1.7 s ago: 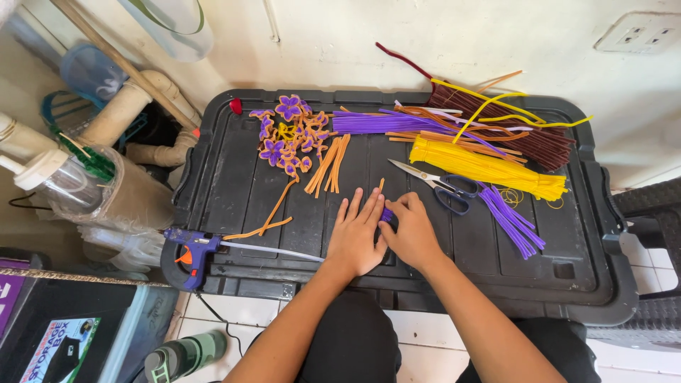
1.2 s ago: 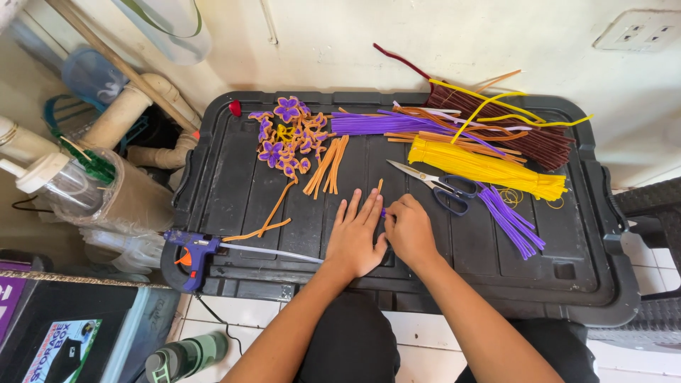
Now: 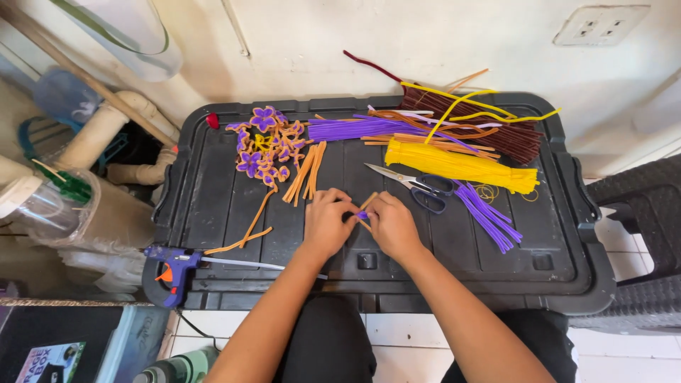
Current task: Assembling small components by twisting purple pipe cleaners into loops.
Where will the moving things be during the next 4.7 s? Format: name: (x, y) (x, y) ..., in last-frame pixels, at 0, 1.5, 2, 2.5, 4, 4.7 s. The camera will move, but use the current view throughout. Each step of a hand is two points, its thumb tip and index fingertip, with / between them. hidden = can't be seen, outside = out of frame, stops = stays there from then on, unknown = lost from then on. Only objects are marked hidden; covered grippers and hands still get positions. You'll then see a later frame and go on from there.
left hand: (355, 219)/(357, 214) (375, 256)/(369, 216) (380, 252)/(369, 214) (376, 249)/(370, 212) (382, 258)/(365, 211) (379, 256)/(368, 210)
right hand: (369, 214)/(370, 215) (377, 215)/(374, 211) (376, 232)/(370, 203) (381, 218)/(376, 204) (373, 234)/(369, 202) (375, 225)/(370, 206)

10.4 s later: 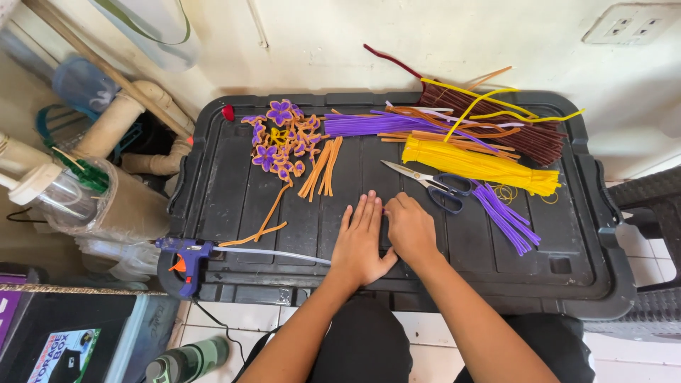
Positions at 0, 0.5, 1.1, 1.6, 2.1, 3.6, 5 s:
purple and orange pipe cleaner petal: (384, 211) (380, 213) (399, 236) (414, 212) (412, 203) (397, 210) (397, 227)
left hand: (392, 254)/(378, 201) (372, 215)/(355, 184) (399, 241)/(397, 247) (406, 213)/(410, 225) (405, 209)/(411, 219) (394, 216)/(398, 227) (392, 221)/(383, 235)
right hand: (387, 209)/(390, 214) (388, 210)/(393, 216) (400, 234)/(408, 241) (415, 223)/(410, 220) (417, 202)/(410, 209) (407, 222)/(396, 211) (406, 226)/(395, 238)

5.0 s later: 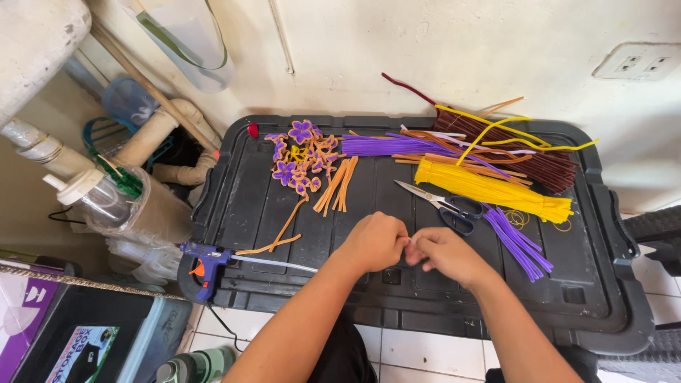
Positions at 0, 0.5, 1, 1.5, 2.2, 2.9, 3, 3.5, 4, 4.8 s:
purple and orange pipe cleaner petal: (409, 244) (410, 228) (400, 232) (397, 257) (411, 248) (407, 226) (410, 228) (410, 229) (406, 227) (412, 231)
left hand: (404, 238)/(395, 250) (402, 226)/(405, 237) (391, 231)/(393, 240) (396, 253)/(396, 261) (403, 250)/(407, 261) (401, 224)/(399, 236) (404, 226)/(403, 238) (406, 228)/(402, 242) (401, 228)/(403, 239) (407, 231)/(410, 242)
right hand: (418, 244)/(406, 255) (415, 231)/(419, 230) (403, 237)/(402, 224) (399, 253)/(407, 262) (415, 248)/(424, 263) (428, 233)/(431, 202) (428, 235)/(424, 214) (417, 235)/(409, 237) (412, 234)/(405, 234) (415, 234)/(410, 229)

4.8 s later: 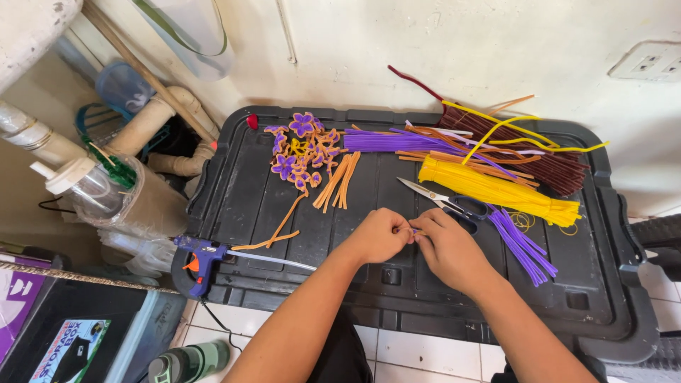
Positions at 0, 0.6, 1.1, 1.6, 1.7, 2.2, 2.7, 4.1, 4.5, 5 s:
purple and orange pipe cleaner petal: (413, 231) (411, 240) (400, 231) (402, 233) (401, 231) (400, 228) (403, 230) (397, 231) (398, 241) (403, 218)
left hand: (408, 230)/(411, 242) (406, 241)/(412, 252) (385, 222)/(394, 225) (390, 235)/(403, 233) (390, 225)/(401, 222) (386, 228)/(395, 214) (391, 245)/(398, 232) (384, 222)/(382, 203) (397, 238)/(402, 243) (398, 220)/(403, 228)
right hand: (417, 234)/(411, 228) (414, 237)/(417, 246) (411, 233)/(412, 240) (410, 237)/(411, 241) (410, 235)/(409, 240) (410, 233)/(409, 237) (407, 232)/(412, 235) (408, 234)/(409, 238) (405, 237)/(410, 242) (409, 228)/(411, 217)

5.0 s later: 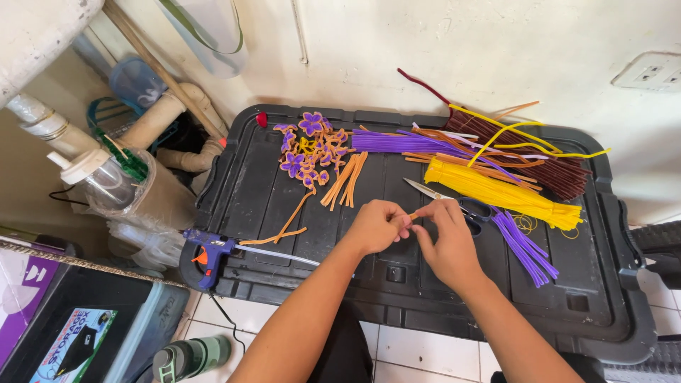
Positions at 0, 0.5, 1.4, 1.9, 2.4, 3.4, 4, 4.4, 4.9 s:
purple and orange pipe cleaner petal: (411, 217) (425, 218) (412, 229) (417, 250) (424, 254) (419, 246) (444, 253) (435, 246) (430, 240)
left hand: (405, 218)/(410, 226) (419, 213)/(422, 226) (406, 231)/(406, 242) (412, 246)/(417, 258) (423, 252)/(417, 267) (411, 244)/(408, 258) (434, 252)/(439, 268) (425, 241)/(424, 250) (424, 237)/(423, 251)
right hand: (416, 227)/(419, 216) (431, 220)/(435, 226) (420, 242)/(415, 217) (417, 251)/(419, 250) (427, 251)/(440, 266) (425, 243)/(428, 251) (450, 249)/(445, 261) (438, 252)/(432, 262) (437, 237)/(430, 248)

